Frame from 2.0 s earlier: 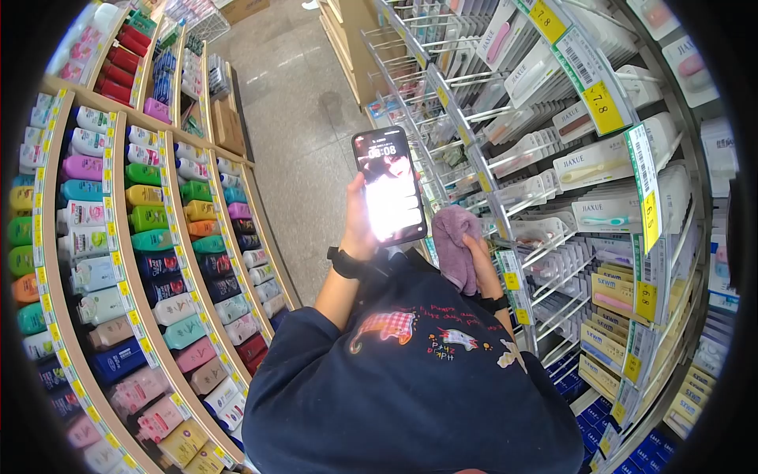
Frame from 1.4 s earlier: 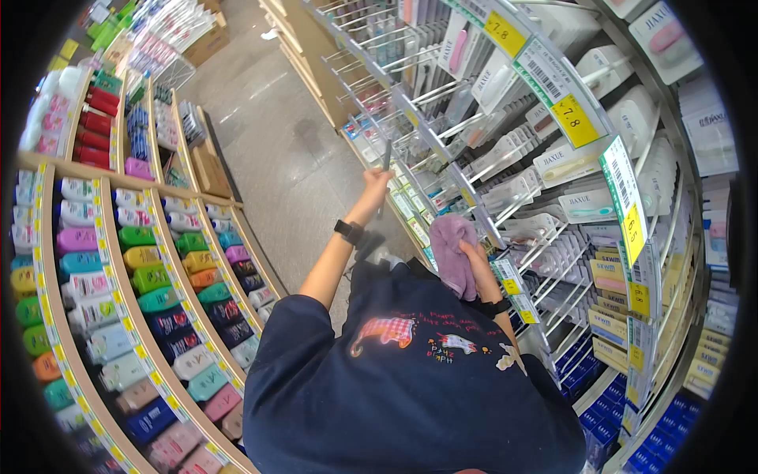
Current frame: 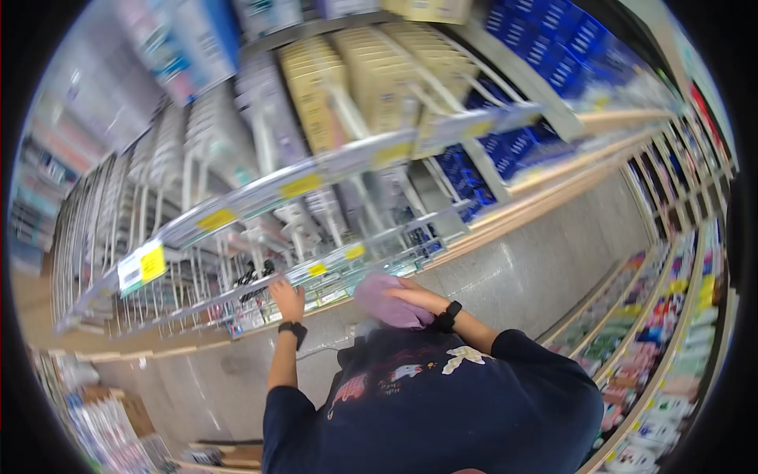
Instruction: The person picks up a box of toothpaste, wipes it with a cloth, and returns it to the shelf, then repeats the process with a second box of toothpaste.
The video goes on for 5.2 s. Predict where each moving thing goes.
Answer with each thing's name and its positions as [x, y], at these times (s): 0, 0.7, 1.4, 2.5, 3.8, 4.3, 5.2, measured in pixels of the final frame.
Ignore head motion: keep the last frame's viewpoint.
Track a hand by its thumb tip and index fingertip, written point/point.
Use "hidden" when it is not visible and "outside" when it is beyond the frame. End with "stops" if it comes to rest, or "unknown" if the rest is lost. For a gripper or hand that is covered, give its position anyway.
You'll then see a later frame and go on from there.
purple cloth: [388, 301] [521, 316] [556, 278] [593, 210] [622, 227] [654, 222] [653, 181]
white and green toothpaste box: hidden hidden hidden hidden [608, 204] [649, 194] [643, 175]
left hand: [299, 288]/[282, 271] [525, 255]/[532, 240] [532, 195]/[533, 191] [583, 189]/[586, 170] [607, 218]/[607, 201] [650, 194]/[646, 188] [645, 175]/[640, 171]
right hand: [385, 291]/[375, 280] [531, 303]/[522, 296] [566, 267]/[558, 264] [599, 206]/[590, 198] [627, 226]/[619, 218] [654, 227]/[656, 221] [656, 186]/[652, 177]

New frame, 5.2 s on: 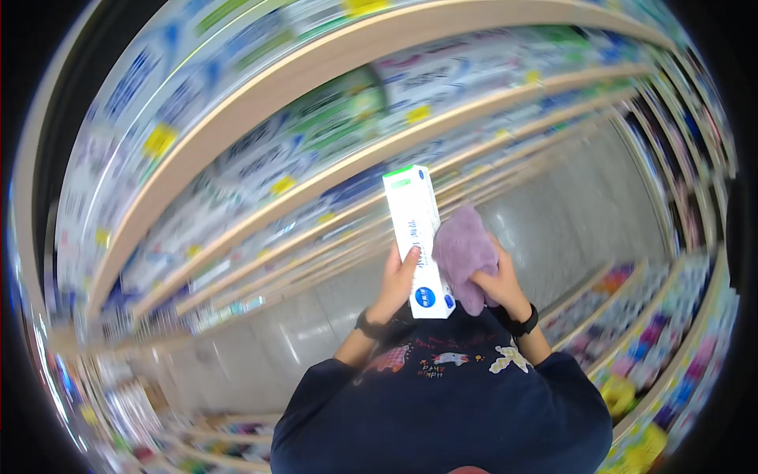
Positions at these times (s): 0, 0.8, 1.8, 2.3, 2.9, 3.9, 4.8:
purple cloth: [464, 254] [351, 321] [239, 421] [181, 401] [164, 396] [156, 433] [110, 378]
white and green toothpaste box: [418, 242] [331, 361] [245, 436] [201, 424] [153, 430] [134, 466] [113, 398]
left hand: [414, 247]/[414, 229] [349, 365]/[313, 352] [257, 434]/[237, 441] [207, 425]/[202, 431] [159, 433]/[156, 432] [136, 469]/[132, 464] [112, 389]/[114, 395]
right hand: [470, 270]/[469, 241] [365, 326]/[348, 307] [253, 418]/[232, 423] [188, 403]/[175, 397] [166, 400]/[162, 392] [155, 433]/[156, 432] [108, 381]/[111, 377]

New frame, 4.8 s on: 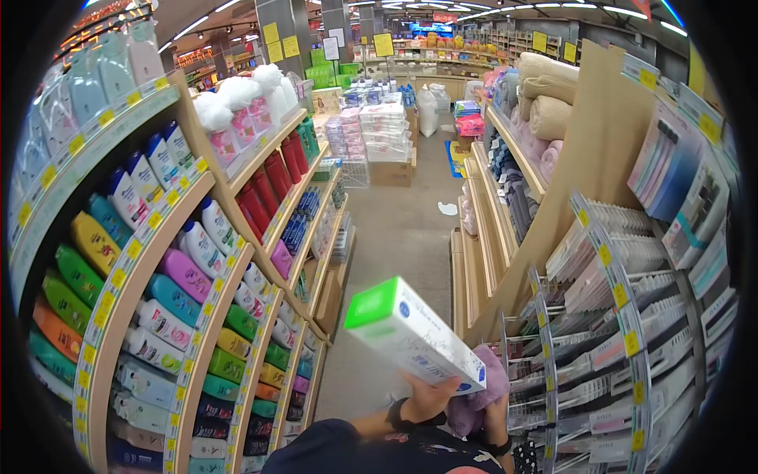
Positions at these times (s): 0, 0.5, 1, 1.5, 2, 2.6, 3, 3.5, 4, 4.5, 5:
purple cloth: [482, 387] [473, 272] [414, 183] [386, 128] [399, 119] [379, 107] [363, 107] [369, 105] [367, 92] [353, 95] [319, 94]
white and green toothpaste box: [415, 335] [431, 202] [383, 177] [376, 159] [380, 138] [369, 116] [355, 116] [364, 107] [374, 102] [361, 103] [327, 99]
left hand: [447, 375]/[423, 354] [445, 244]/[417, 217] [384, 205]/[370, 184] [374, 178]/[361, 164] [364, 145]/[366, 135] [373, 117]/[371, 114] [361, 115]/[356, 116] [364, 103]/[358, 107] [374, 98]/[370, 102] [350, 94]/[349, 99] [318, 91]/[317, 91]
right hand: [480, 389]/[483, 364] [470, 277]/[483, 272] [413, 182]/[418, 183] [378, 140]/[375, 136] [397, 120]/[398, 117] [377, 109]/[379, 107] [363, 107]/[361, 108] [369, 102]/[368, 104] [369, 91]/[366, 92] [356, 96]/[354, 97] [319, 96]/[318, 99]

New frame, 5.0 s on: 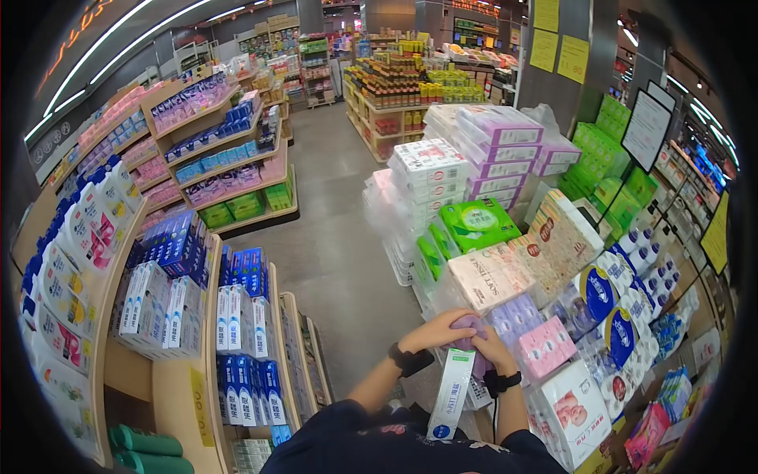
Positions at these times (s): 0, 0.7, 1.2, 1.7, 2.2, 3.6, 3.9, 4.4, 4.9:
purple cloth: [470, 332] [383, 233] [364, 199] [327, 215] [305, 303] outside hidden hidden hidden
white and green toothpaste box: [451, 393] [402, 274] [389, 226] [365, 236] [363, 304] outside outside outside hidden
left hand: [473, 329]/[478, 314] [380, 227]/[375, 225] [361, 190]/[354, 192] [323, 209]/[315, 213] [301, 303]/[291, 310] outside unknown
right hand: [470, 335]/[463, 334] [387, 234]/[378, 229] [369, 201]/[358, 200] [329, 215]/[319, 217] [306, 298]/[296, 302] outside outside unknown

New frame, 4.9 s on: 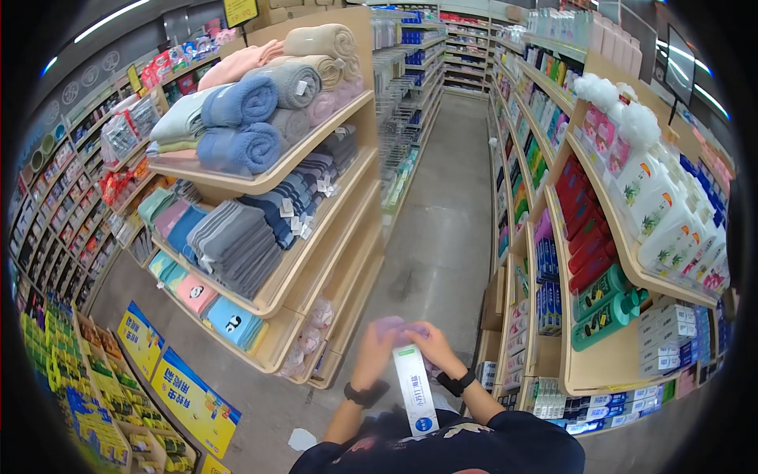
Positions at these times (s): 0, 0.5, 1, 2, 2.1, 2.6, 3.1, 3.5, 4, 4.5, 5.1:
purple cloth: [398, 331] [431, 248] [483, 198] [459, 130] [451, 125] [443, 108] [467, 102] [484, 103] [473, 87] [451, 83] [459, 81]
white and green toothpaste box: [416, 389] [442, 297] [483, 233] [459, 148] [453, 141] [451, 121] [470, 113] [479, 111] [469, 94] [455, 89] [462, 86]
left hand: [393, 328]/[391, 318] [427, 241]/[425, 239] [480, 192]/[475, 191] [458, 127]/[456, 128] [449, 121]/[447, 123] [441, 103]/[440, 104] [466, 98]/[465, 98] [483, 99]/[482, 101] [472, 84]/[472, 86] [450, 79]/[448, 81] [461, 82]/[455, 83]
right hand: [408, 332]/[408, 326] [438, 249]/[437, 250] [488, 198]/[487, 199] [465, 130]/[465, 132] [455, 124]/[455, 126] [446, 109]/[446, 112] [471, 104]/[470, 105] [487, 104]/[487, 107] [475, 87]/[475, 89] [453, 82]/[453, 84] [463, 79]/[462, 81]

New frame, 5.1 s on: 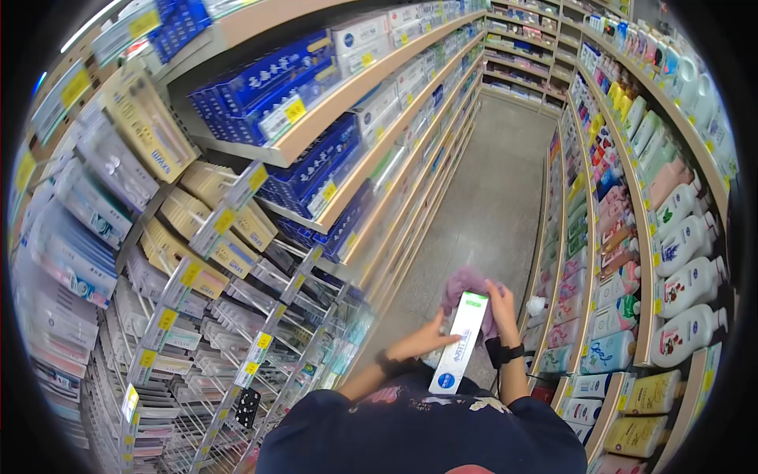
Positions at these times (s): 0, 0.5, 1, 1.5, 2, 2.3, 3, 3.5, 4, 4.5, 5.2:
purple cloth: [467, 288] [519, 272] [494, 246] [468, 161] [463, 159] [466, 142] [442, 151] [432, 149] [432, 146] [428, 145] [426, 138]
white and green toothpaste box: [458, 344] [492, 279] [474, 204] [436, 163] [439, 152] [449, 137] [418, 138] [401, 148] [398, 149] [398, 146] [400, 143]
left hand: [459, 336]/[446, 307] [494, 297]/[481, 274] [480, 214]/[462, 198] [436, 177]/[421, 164] [443, 166]/[430, 155] [459, 146]/[446, 140] [416, 152]/[406, 137] [398, 162]/[390, 146] [394, 166]/[385, 152] stops
right hand: [488, 280]/[484, 281] [531, 264]/[519, 263] [490, 234]/[485, 235] [486, 168]/[478, 158] [474, 149]/[473, 144] [468, 131]/[457, 136] [447, 146]/[437, 147] [440, 146]/[429, 143] [439, 143]/[428, 142] [435, 144]/[422, 140] [429, 140]/[419, 133]

